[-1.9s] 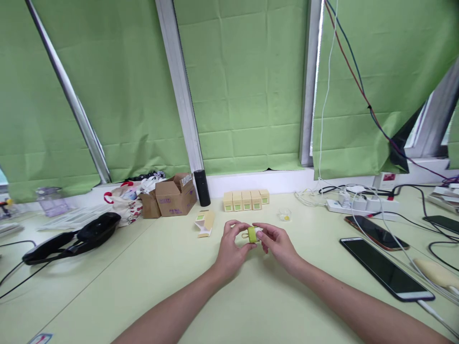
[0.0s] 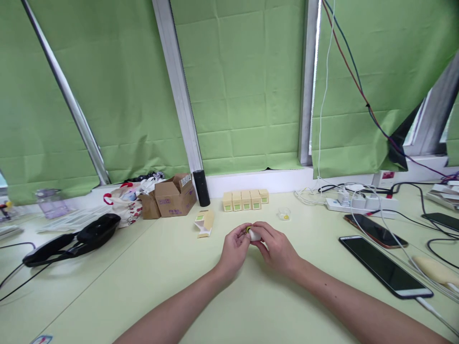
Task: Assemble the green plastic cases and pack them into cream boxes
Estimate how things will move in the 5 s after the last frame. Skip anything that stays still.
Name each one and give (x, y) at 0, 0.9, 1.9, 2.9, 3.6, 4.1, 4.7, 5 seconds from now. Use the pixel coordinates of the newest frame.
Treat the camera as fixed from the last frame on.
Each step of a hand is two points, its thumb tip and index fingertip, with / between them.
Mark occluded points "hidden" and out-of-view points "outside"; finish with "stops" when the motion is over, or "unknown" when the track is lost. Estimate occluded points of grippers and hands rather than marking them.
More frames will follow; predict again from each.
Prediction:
green and white plastic case top: (252, 233) (252, 234) (253, 231) (254, 230) (252, 232) (245, 223) (243, 222) (242, 221)
clear plastic case shell: (284, 214) (284, 214) (284, 214) (284, 214) (284, 214) (284, 214) (276, 215) (269, 218)
left hand: (253, 234)/(254, 225) (257, 236)/(255, 225) (257, 238)/(252, 222) (245, 237)/(253, 225) (247, 236)/(252, 224) (247, 225)/(245, 222) (242, 221)/(245, 223) (241, 220)/(244, 223)
right hand: (257, 238)/(248, 230) (258, 238)/(248, 230) (261, 238)/(254, 223) (258, 226)/(257, 225) (259, 222)/(255, 234) (289, 216)/(285, 208) (278, 211)/(279, 211) (274, 210)/(272, 211)

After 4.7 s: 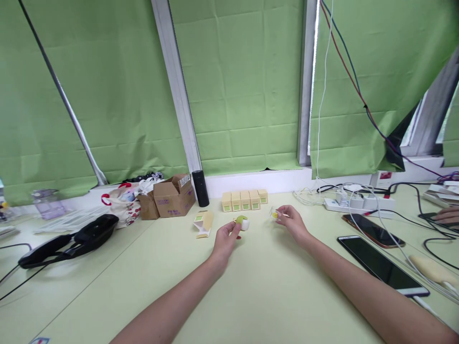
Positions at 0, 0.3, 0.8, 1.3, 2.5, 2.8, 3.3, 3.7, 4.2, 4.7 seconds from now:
green and white plastic case top: (242, 223) (241, 221) (241, 221) (244, 224) (248, 227) (249, 228) (250, 232) (251, 231) (253, 230) (253, 224)
clear plastic case shell: (275, 215) (268, 218) (259, 227) (254, 232) (254, 234) (253, 235) (251, 238) (251, 236) (253, 234) (254, 227)
left hand: (241, 222)/(244, 224) (240, 221)/(243, 223) (240, 221)/(242, 221) (244, 224)/(245, 223) (249, 229)/(248, 227) (250, 230)/(250, 227) (249, 230)/(247, 224) (248, 229)/(247, 225) (251, 236)/(248, 227) (247, 231)/(246, 220)
right hand: (277, 212)/(278, 211) (273, 210)/(271, 211) (262, 223)/(261, 217) (254, 238)/(255, 223) (253, 239)/(255, 223) (253, 240)/(254, 224) (250, 244)/(252, 227) (251, 241)/(255, 226) (253, 237)/(255, 227) (261, 227)/(257, 220)

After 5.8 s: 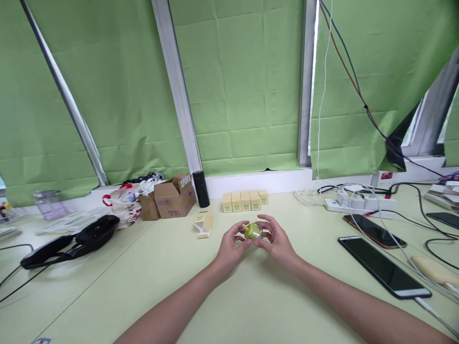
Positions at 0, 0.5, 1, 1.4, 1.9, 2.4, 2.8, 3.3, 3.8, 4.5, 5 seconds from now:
green and white plastic case top: (252, 230) (248, 236) (249, 240) stops
clear plastic case shell: (255, 233) (249, 243) (250, 246) (250, 246) (250, 246) (250, 246) (250, 246) (250, 246) (250, 246) (250, 246) hidden
small cream cardboard box: (204, 223) (204, 223) (204, 223) (204, 223) (206, 218) (253, 214) (263, 218) (252, 235) (246, 232) (240, 222) (243, 219)
left hand: (254, 238)/(250, 225) (248, 243)/(248, 231) (243, 240)/(244, 226) (207, 221)/(202, 210) (207, 222)/(205, 214) (243, 231)/(245, 224) (248, 241)/(250, 227) (242, 238)/(243, 220) (244, 241)/(242, 231) (242, 233)/(236, 215) (239, 225)/(230, 214)
right hand: (254, 240)/(258, 218) (262, 242)/(261, 222) (266, 243)/(262, 222) (269, 241)/(263, 222) (266, 237)/(263, 220) (254, 231)/(253, 225) (258, 229)/(259, 220) (263, 240)/(253, 219) (267, 235)/(262, 212) (266, 234)/(262, 214) (263, 238)/(256, 219)

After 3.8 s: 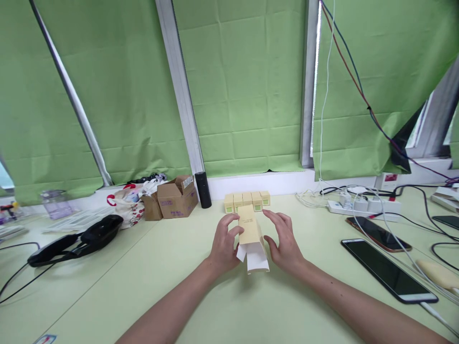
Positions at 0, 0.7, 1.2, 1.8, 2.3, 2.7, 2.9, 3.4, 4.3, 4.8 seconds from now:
small cream cardboard box: (249, 230) (243, 220) (247, 218) (250, 220) (251, 222) stops
left hand: (246, 242)/(244, 231) (244, 233)/(239, 216) (241, 226)/(232, 214) (241, 225)/(238, 219) (250, 237)/(247, 222) (250, 234)/(246, 222) (250, 235)/(247, 222) (249, 234)/(248, 225) (260, 253)/(251, 218) (253, 239)/(249, 220)
right hand: (269, 235)/(264, 213) (268, 235)/(264, 214) (265, 239)/(258, 220) (263, 238)/(254, 224) (262, 234)/(256, 221) (261, 235)/(255, 221) (262, 235)/(256, 221) (261, 235)/(256, 222) (264, 228)/(261, 219) (261, 231)/(257, 222)

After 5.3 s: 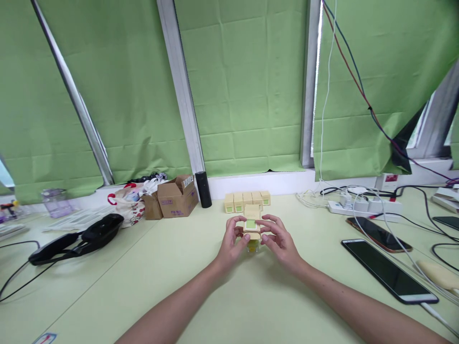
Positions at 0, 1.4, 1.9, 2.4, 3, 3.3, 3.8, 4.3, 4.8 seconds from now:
green and white plastic case top: (253, 244) (253, 244) (253, 244) (253, 244) (253, 244) (253, 244) (252, 239) (263, 234) (263, 234)
clear plastic case shell: (253, 249) (253, 249) (253, 249) (253, 249) (253, 249) (253, 249) (252, 246) (263, 241) (263, 241)
small cream cardboard box: (252, 223) (252, 223) (252, 224) (252, 224) (246, 218) (239, 219) (237, 230) (245, 238) (244, 238)
left hand: (250, 235)/(246, 221) (254, 236)/(247, 225) (253, 235)/(247, 226) (252, 234)/(246, 226) (246, 230)/(239, 215) (241, 224)/(234, 217) (236, 238)/(234, 228) (239, 231)/(235, 222) (235, 227)/(236, 225)
right hand: (263, 234)/(256, 224) (260, 235)/(256, 226) (260, 234)/(256, 227) (260, 234)/(255, 228) (255, 250)/(251, 225) (257, 251)/(248, 229) (259, 248)/(252, 236) (271, 241)/(265, 231) (268, 240)/(267, 233)

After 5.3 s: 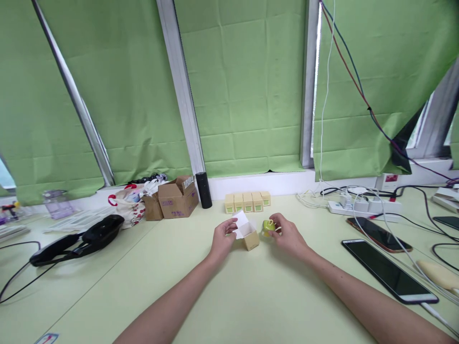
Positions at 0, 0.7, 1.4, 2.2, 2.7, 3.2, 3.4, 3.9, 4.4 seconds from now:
green and white plastic case top: (268, 226) (258, 227) (257, 236) (255, 242) stops
clear plastic case shell: (267, 232) (255, 232) (255, 241) hidden hidden hidden hidden hidden hidden
small cream cardboard box: (249, 236) (256, 252) stops
left hand: (235, 236)/(238, 221) (239, 243)/(249, 226) (240, 244)/(249, 228) (240, 244)/(249, 228) (240, 243)/(249, 228) (244, 238)/(249, 228) (247, 236)/(250, 228) (251, 238)/(248, 229) (252, 240)/(248, 230)
right hand: (271, 231)/(270, 223) (263, 232)/(260, 222) (263, 244)/(258, 235) (259, 238)/(257, 243) (259, 239)/(255, 246) (270, 227)/(265, 223) (269, 228)/(266, 221) (269, 232)/(267, 222) (265, 234)/(264, 223)

